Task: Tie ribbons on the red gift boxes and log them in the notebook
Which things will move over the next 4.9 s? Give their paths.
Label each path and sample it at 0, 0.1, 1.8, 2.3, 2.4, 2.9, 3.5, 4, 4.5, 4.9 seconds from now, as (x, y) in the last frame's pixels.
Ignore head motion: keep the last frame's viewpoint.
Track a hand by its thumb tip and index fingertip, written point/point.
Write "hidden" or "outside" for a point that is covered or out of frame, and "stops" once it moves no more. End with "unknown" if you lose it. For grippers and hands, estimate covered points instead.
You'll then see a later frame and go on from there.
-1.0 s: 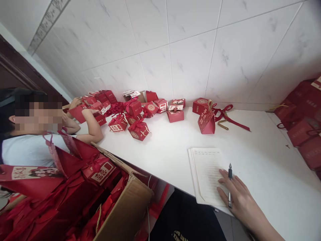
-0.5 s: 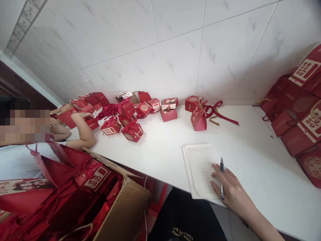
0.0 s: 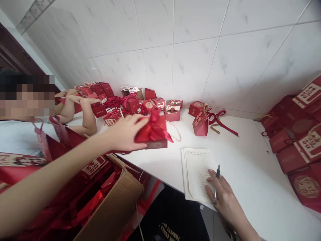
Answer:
clear pen with black grip: (217, 184) (217, 184) hidden hidden (214, 186) (227, 153) (216, 146) (214, 148) (214, 148) (220, 146)
white lined notebook: (198, 175) (198, 175) (198, 175) (198, 175) (198, 175) (197, 175) (194, 180) (196, 181) stops
red hexagonal gift box with bow and gold emblem: (152, 133) (161, 138) (149, 146) stops
left hand: (144, 147)/(148, 123) (155, 149)/(159, 127) outside unknown

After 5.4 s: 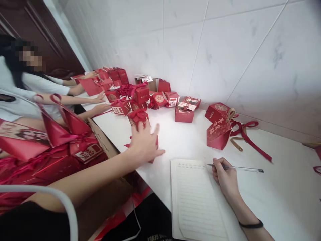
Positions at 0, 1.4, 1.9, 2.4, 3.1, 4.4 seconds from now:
clear pen with black grip: (236, 168) hidden hidden (242, 173) (237, 168) (233, 170)
red hexagonal gift box with bow and gold emblem: (145, 145) outside hidden hidden hidden hidden
left hand: (166, 152)/(160, 129) outside unknown

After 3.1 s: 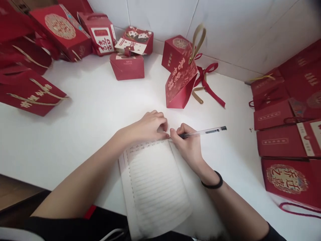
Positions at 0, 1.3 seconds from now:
left hand: (170, 135)/(165, 133) (158, 138)/(158, 140)
right hand: (171, 130)/(182, 140) (167, 135)/(177, 143)

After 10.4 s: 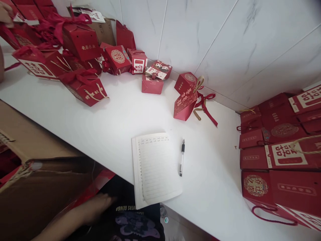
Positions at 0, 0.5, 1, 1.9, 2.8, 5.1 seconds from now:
clear pen with black grip: (182, 157) (182, 157) (182, 157) hidden (162, 144) (217, 182)
white lined notebook: (156, 169) (156, 169) (158, 167) (125, 201) stops
red gift box with bow, gold lettering and twine handle: (86, 88) (86, 88) (86, 88) (86, 88) (106, 106) hidden
left hand: (96, 215)/(116, 202) (93, 219)/(112, 207) (139, 192)/(144, 181) (150, 88)/(144, 67) (84, 124)/(80, 81) outside

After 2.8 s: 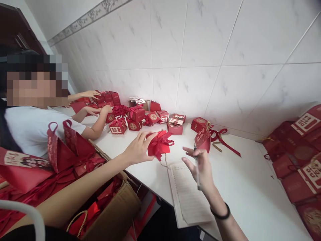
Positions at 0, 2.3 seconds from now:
clear pen with black grip: (197, 167) (260, 205)
left hand: (153, 154)/(157, 133) (149, 226)/(160, 216)
right hand: (184, 158)/(194, 158) (251, 183)/(224, 177)

